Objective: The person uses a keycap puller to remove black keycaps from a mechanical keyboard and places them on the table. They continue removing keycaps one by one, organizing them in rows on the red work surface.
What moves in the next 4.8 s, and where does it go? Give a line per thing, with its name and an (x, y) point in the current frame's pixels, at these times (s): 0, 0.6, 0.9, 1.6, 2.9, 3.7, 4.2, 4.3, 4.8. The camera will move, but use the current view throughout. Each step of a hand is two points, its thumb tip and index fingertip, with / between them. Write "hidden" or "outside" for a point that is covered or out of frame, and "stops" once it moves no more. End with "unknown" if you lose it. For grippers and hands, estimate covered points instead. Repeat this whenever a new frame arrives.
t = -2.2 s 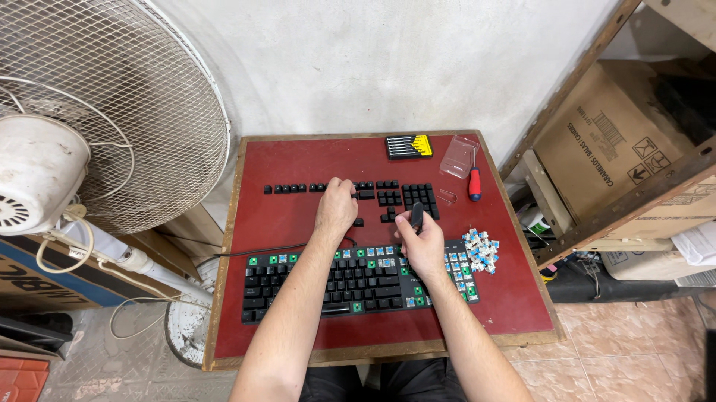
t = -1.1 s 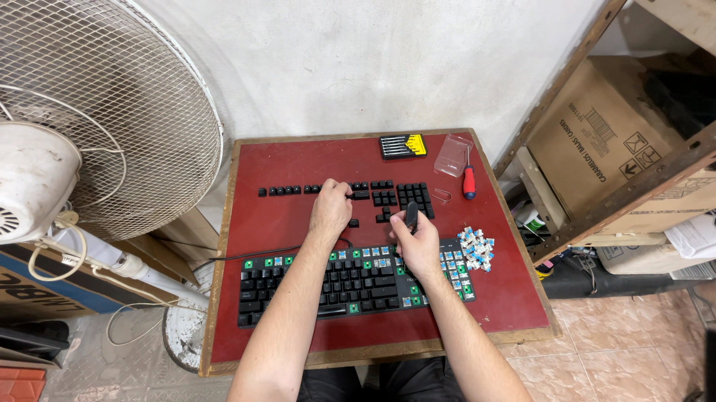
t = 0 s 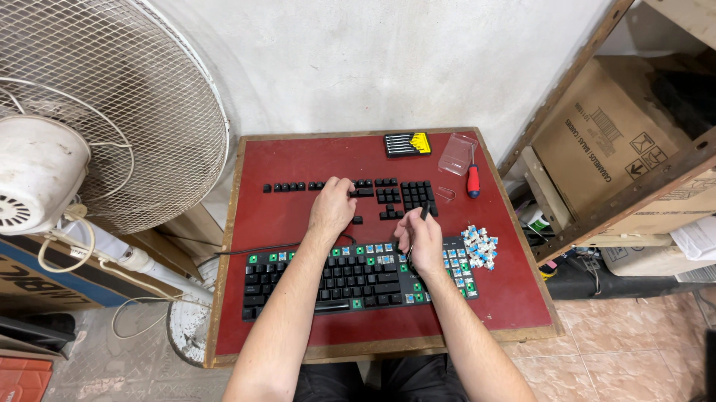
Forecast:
black keycap puller: (424, 212) (389, 234) (375, 238) (378, 245) (377, 223) (374, 231) stops
black keycap: (370, 260) hidden hidden hidden (354, 227) hidden hidden hidden hidden
left hand: (352, 201)/(350, 192) (345, 221)/(341, 219) (346, 223)/(342, 221) (345, 222)/(342, 222) (354, 235)/(355, 223) (354, 235)/(357, 230) (357, 239)/(356, 229) stops
right hand: (410, 211)/(399, 221) (374, 228)/(374, 240) (360, 236)/(366, 246) (362, 237)/(367, 249) (364, 218)/(369, 217) (359, 228)/(362, 227) stops

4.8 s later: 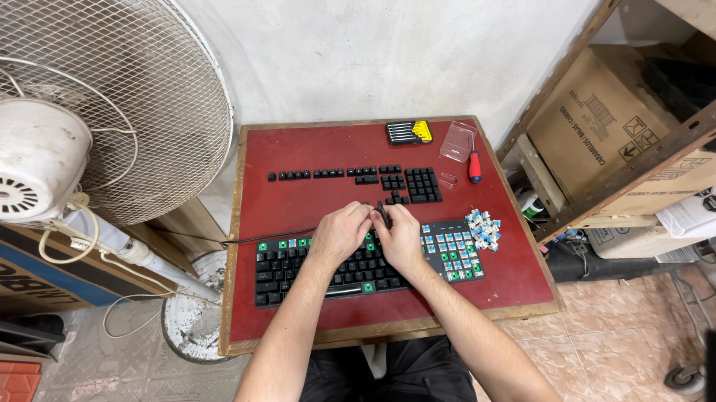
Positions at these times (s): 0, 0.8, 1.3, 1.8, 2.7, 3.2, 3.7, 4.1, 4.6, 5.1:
black keycap puller: (384, 216) (381, 218) (383, 217) (413, 204) (392, 213) (402, 210) stops
black keycap: hidden hidden hidden (355, 225) (367, 209) (346, 188) (347, 182) stops
blue and white keyboard switch: hidden hidden hidden (362, 219) (375, 212) hidden hidden hidden hidden hidden
left hand: (371, 221)/(370, 214) (369, 224)/(367, 218) (370, 224)/(368, 218) (370, 223)/(366, 220) (368, 217)/(374, 204) (348, 193)/(345, 183) (349, 188)/(345, 179) stops
right hand: (374, 214)/(376, 215) (372, 215)/(373, 217) (373, 215)/(375, 219) (392, 203)/(384, 213) (370, 220)/(376, 209) (382, 212)/(383, 206) stops

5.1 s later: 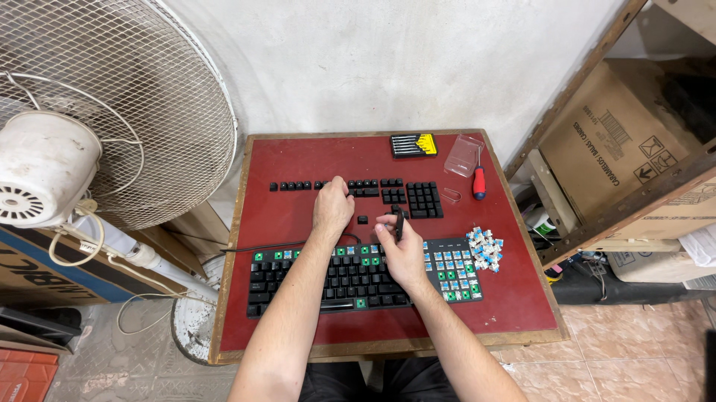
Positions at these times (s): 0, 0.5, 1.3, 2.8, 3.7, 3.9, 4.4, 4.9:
black keycap puller: (398, 224) (398, 226) (398, 225) (498, 232) (379, 240) (368, 241) (364, 239) (402, 224)
left hand: (350, 198)/(345, 194) (350, 199)/(345, 194) (349, 199)/(344, 196) (351, 227)/(338, 235) stops
right hand: (379, 225)/(379, 220) (378, 227)/(379, 221) (379, 227)/(379, 221) (485, 241)/(491, 234) (362, 243)/(361, 241) (350, 249)/(351, 248) (348, 251)/(353, 255) (385, 222)/(376, 235)

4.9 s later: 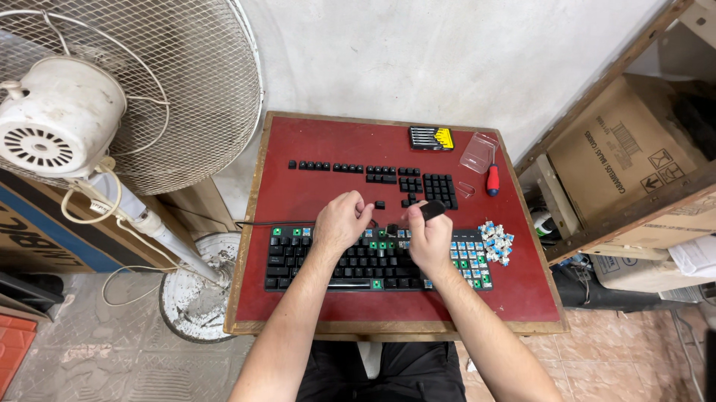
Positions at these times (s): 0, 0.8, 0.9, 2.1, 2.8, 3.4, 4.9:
black keycap puller: (430, 211) (436, 200) (432, 201) (392, 210) (412, 202) (415, 197) (417, 196)
black keycap: (392, 229) (375, 213) (378, 212) (369, 211) (358, 199) (357, 183) hidden
left hand: (371, 213)/(360, 216) (378, 223)/(377, 210) (378, 220)/(378, 209) (373, 216)/(374, 205) (363, 206)/(363, 195) (359, 188)/(355, 177) unknown
right hand: (414, 208)/(402, 220) (421, 199)/(407, 214) (420, 199)/(408, 219) (380, 213)/(381, 205) (396, 203)/(394, 204) (405, 199)/(398, 206) (408, 199)/(398, 206)

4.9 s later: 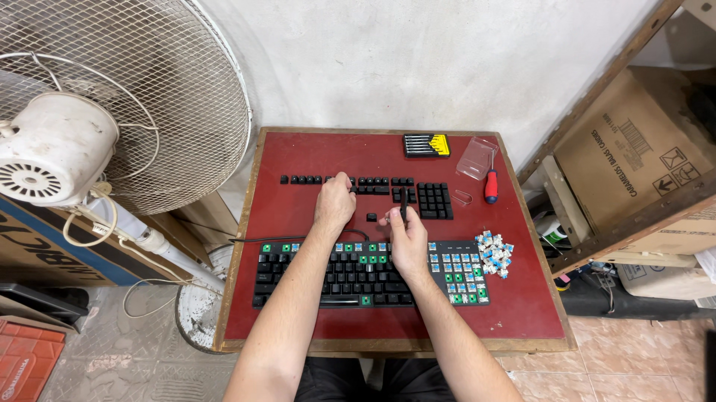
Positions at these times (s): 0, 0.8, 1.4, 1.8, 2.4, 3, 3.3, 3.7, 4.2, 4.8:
black keycap puller: (404, 207) (423, 203) (393, 216) (455, 231) (493, 213) (364, 235) (357, 242) (362, 242) (399, 227) (391, 214)
right hand: (395, 210)/(386, 217) (408, 213)/(407, 212) (382, 217)/(380, 211) (440, 239)/(446, 237) (492, 224)/(478, 224) (353, 244)/(355, 246) (343, 249)/(349, 249) (347, 250)/(349, 251) (376, 229)/(369, 230) (386, 223)/(374, 229)

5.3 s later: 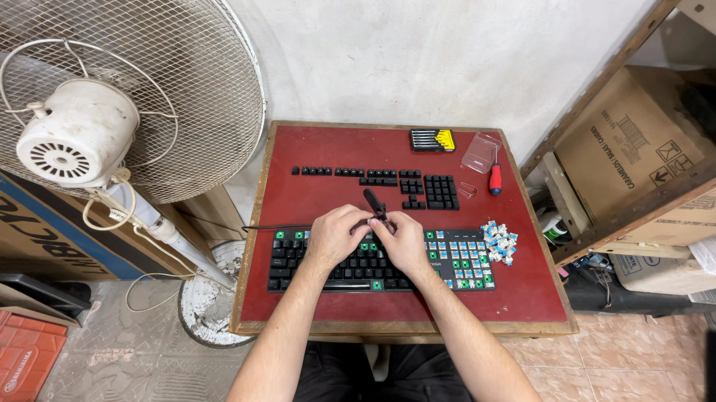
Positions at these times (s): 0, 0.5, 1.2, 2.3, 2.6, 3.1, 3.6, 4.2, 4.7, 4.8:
black keycap puller: (374, 203) (376, 202) (374, 204) (367, 207) (374, 204) (390, 195) (373, 213) (404, 194) stops
black keycap: (367, 221) hidden hidden (361, 233) (362, 234) (360, 234) (363, 229) (351, 202) (354, 184) (354, 183)
blue and white keyboard switch: hidden hidden hidden hidden (378, 219) (365, 227) hidden hidden hidden hidden
left hand: (368, 228)/(371, 217) (368, 226)/(370, 220) (366, 231)/(364, 226) (369, 232)/(362, 229) (366, 232)/(367, 227) (367, 231)/(359, 231) (368, 229)/(369, 221) (354, 207)/(353, 195) (353, 191)/(353, 181) (353, 191)/(350, 179)
right hand: (372, 221)/(377, 224) (376, 221)/(381, 224) (372, 223)/(378, 226) (371, 227)/(374, 229) (372, 228)/(376, 228) (379, 218)/(383, 227) (369, 231)/(370, 223) (401, 208)/(395, 214) stops

